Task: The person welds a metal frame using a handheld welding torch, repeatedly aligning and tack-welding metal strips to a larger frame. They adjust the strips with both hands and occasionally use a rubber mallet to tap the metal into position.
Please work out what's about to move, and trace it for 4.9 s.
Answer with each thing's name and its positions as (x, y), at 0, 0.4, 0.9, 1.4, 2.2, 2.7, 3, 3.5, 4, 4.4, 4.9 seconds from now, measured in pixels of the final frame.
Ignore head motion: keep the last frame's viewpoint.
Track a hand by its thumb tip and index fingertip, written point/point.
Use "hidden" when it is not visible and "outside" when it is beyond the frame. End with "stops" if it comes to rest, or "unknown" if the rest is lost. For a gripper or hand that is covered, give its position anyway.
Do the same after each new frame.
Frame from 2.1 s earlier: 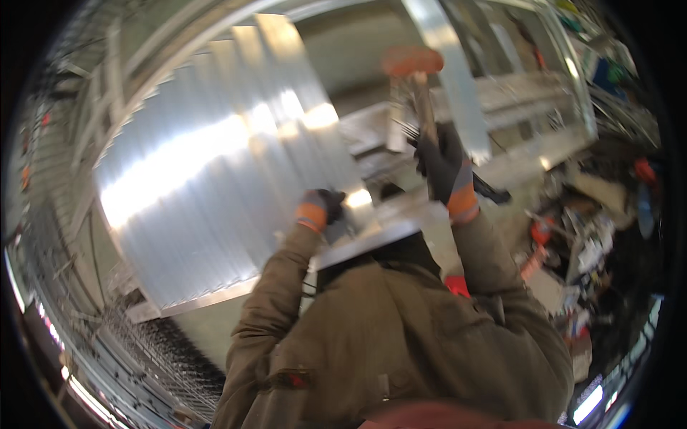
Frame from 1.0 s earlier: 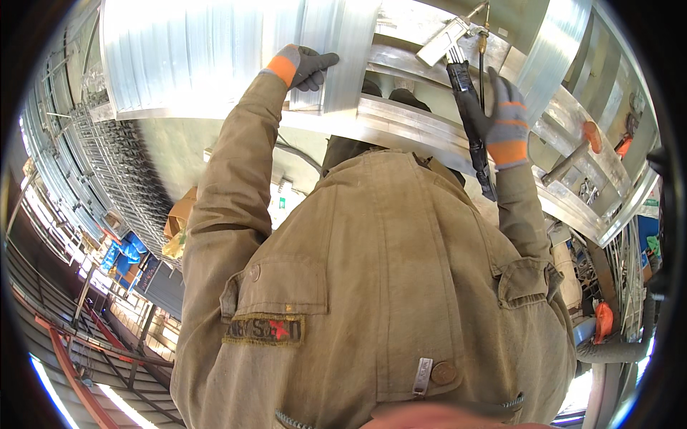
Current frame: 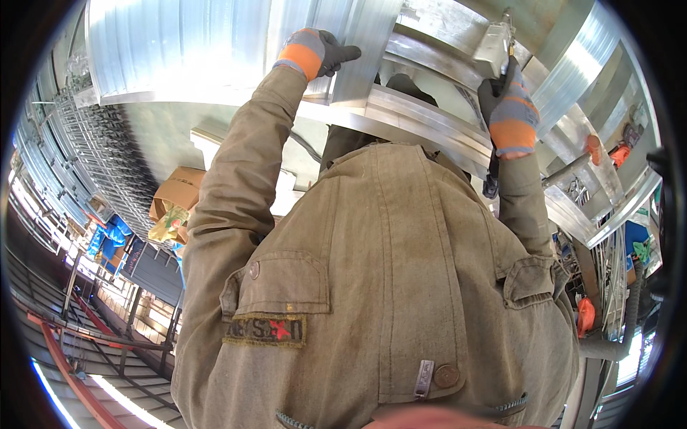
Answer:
handheld welding torch: (494, 51) (483, 111) (419, 106) (415, 105) (415, 108) (416, 110) (417, 109) (421, 110) (426, 111) (424, 113) (506, 171)
left hand: (357, 53)/(334, 63) (361, 49)/(336, 61) (363, 47)/(337, 58) (364, 46)/(337, 58) (373, 34)/(344, 52) (363, 44)/(336, 56) (361, 47)/(335, 56) (359, 45)/(333, 55) (360, 43)/(335, 57) (353, 44)/(326, 57) (349, 33)/(323, 33)
right hand: (486, 81)/(508, 57) (483, 140)/(480, 114) (427, 133)/(416, 109) (423, 132)/(412, 110) (430, 131)/(424, 116) (430, 135)/(423, 118) (429, 135)/(419, 115) (431, 136)/(421, 114) (433, 138)/(424, 113) (432, 140)/(423, 114) (488, 175)/(509, 155)

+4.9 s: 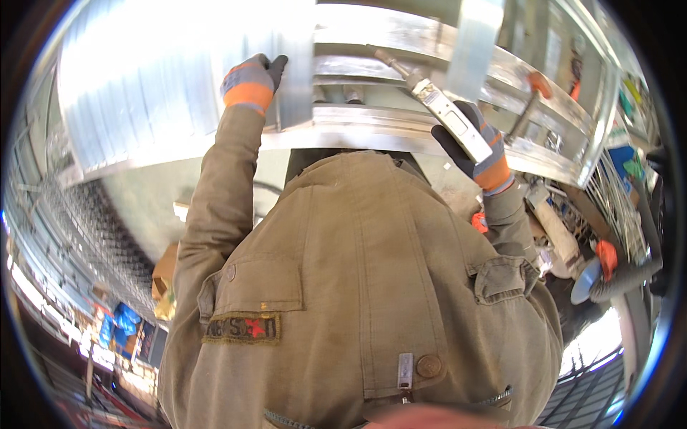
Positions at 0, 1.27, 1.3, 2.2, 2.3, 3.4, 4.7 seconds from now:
handheld welding torch: (445, 114) (508, 129) (507, 129) (483, 122) (481, 120) (474, 115) (462, 121)
long silver metal strip: (478, 27) outside outside outside outside (376, 10) (358, 39)
left hand: (287, 63)/(266, 71) (394, 35)/(375, 28) (392, 34)/(367, 28) (337, 62)/(330, 59) (331, 75)/(322, 69) (327, 84)/(320, 81) (335, 86)/(315, 84)
right hand: (437, 131)/(448, 106) (494, 145)/(505, 131) (493, 145)/(505, 132) (471, 143)/(484, 123) (469, 141)/(482, 122) (462, 136)/(474, 115) (450, 137)/(461, 117)

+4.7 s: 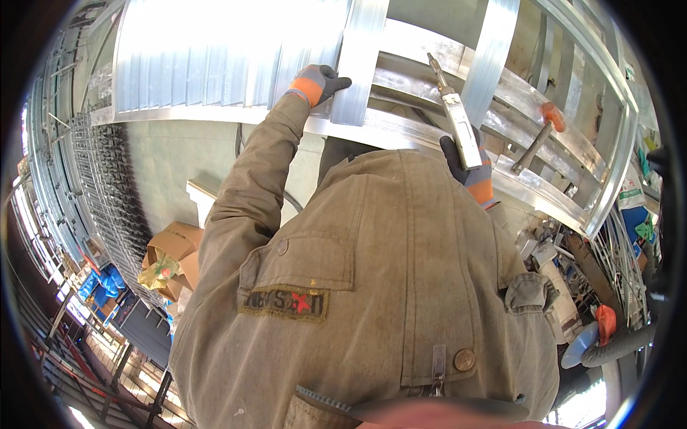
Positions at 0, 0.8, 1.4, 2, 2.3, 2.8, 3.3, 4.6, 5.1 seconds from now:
handheld welding torch: (458, 124) (441, 127) (465, 99) (434, 95) (424, 88) (427, 92) (415, 96) (404, 101) (404, 101)
long silver metal strip: (363, 32) (359, 43) (359, 51) (358, 52) (364, 24) outside (363, 42) (368, 53) (370, 52)
right hand: (444, 139)/(459, 121) (430, 139)/(442, 123) (461, 119)/(460, 102) (433, 113)/(428, 100) (428, 109)/(413, 90) (428, 112)/(424, 98) (422, 120)/(410, 104) (411, 119)/(399, 107) (413, 123)/(402, 111)

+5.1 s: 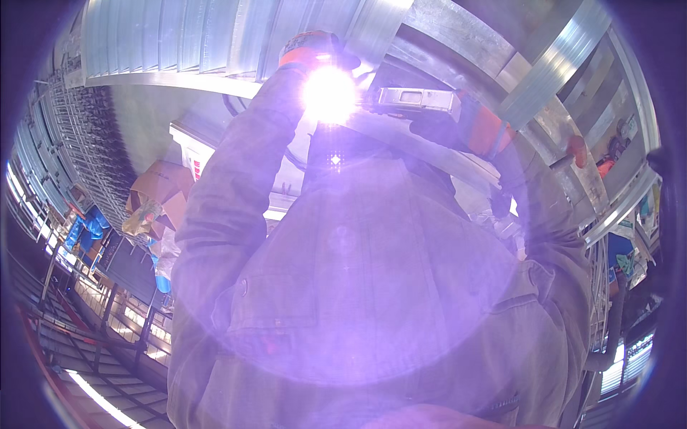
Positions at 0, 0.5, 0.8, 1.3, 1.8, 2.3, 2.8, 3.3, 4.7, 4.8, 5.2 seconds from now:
handheld welding torch: (414, 101) (415, 102) (416, 102) (421, 105) (427, 107) (439, 117) (593, 192) (570, 119) (561, 112) stops
long silver metal strip: (382, 17) (381, 18) (379, 17) (377, 17) (375, 17) (377, 15) outside stops
left hand: (356, 65)/(335, 58) (354, 65)/(331, 56) (352, 64)/(329, 57) (322, 56)/(330, 49) (326, 57)/(330, 50) (349, 63)/(324, 50) (339, 61)/(313, 47) (343, 59)/(317, 46) (352, 57)/(332, 51) stops
right hand: (420, 133)/(409, 111) (422, 129)/(411, 109) (423, 128)/(415, 108) (428, 129)/(419, 108) (434, 130)/(426, 109) (440, 142)/(433, 117) (563, 175)/(578, 167) (545, 121)/(557, 122) (626, 118)/(626, 112) unknown

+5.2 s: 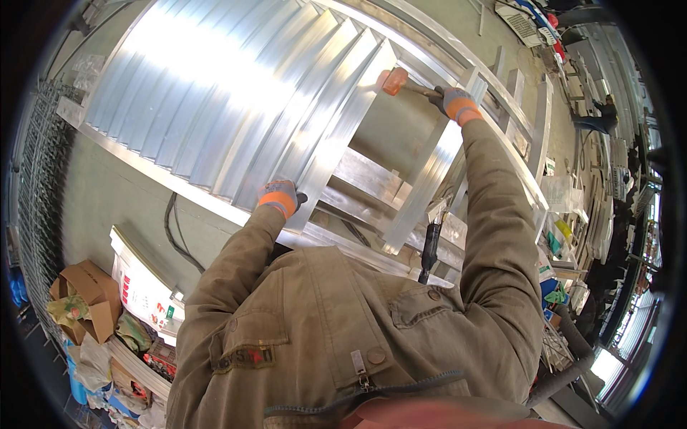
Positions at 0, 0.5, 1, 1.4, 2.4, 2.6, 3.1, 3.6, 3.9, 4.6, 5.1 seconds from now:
orange-headed rubber mallet: (413, 87) (421, 71) (393, 101) (434, 126) (462, 260) stops
long silver metal strip: (440, 159) (440, 159) (440, 159) (440, 159) (435, 167) (427, 159) (433, 171) (417, 155) (401, 152) (385, 169) (380, 165)
left hand: (303, 197)/(290, 195) (303, 198)/(290, 196) (303, 196)/(290, 195) (318, 190)/(303, 181) (381, 220)/(373, 213) (366, 202)/(362, 196) (362, 209)/(356, 195) (357, 186)/(347, 182) (337, 217)/(329, 195) (316, 237)/(323, 228) (322, 230)/(313, 212)
right hand: (430, 99)/(437, 95) (436, 82)/(445, 82) (399, 107)/(387, 112) (432, 149)/(416, 152) (460, 271)/(467, 273) (457, 255)/(468, 253) (373, 214)/(370, 208) (357, 212)/(364, 201) (353, 197)/(349, 194) (339, 215)/(337, 213) (338, 211)/(337, 208)

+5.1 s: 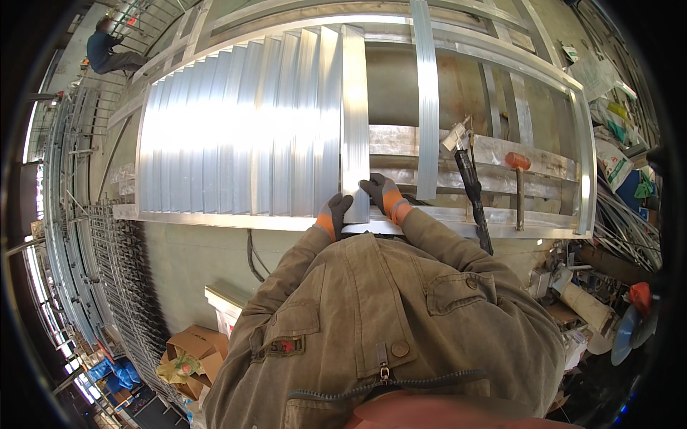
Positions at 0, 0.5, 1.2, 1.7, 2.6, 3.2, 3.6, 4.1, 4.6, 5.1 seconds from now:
orange-headed rubber mallet: (520, 182) (520, 182) (520, 182) (520, 182) (520, 182) (520, 182) (520, 182) (520, 182) (520, 182) (527, 154)
long silver metal strip: (355, 121) (355, 121) (355, 120) (354, 141) (349, 147) (348, 147) (349, 147) (351, 146) (353, 113) (351, 112)
left hand: (354, 206)/(347, 195) (350, 196)/(347, 194) (349, 209)/(345, 192) (352, 186)/(345, 191) (348, 192)/(338, 190) stops
right hand: (360, 183)/(364, 182) (360, 181)/(364, 180) (361, 180)/(363, 181) (365, 210)/(370, 211) (359, 210)/(368, 216) (358, 212)/(368, 216) (359, 212)/(368, 216) (366, 206)/(368, 207) (500, 165)/(518, 160) (518, 159)/(527, 153)

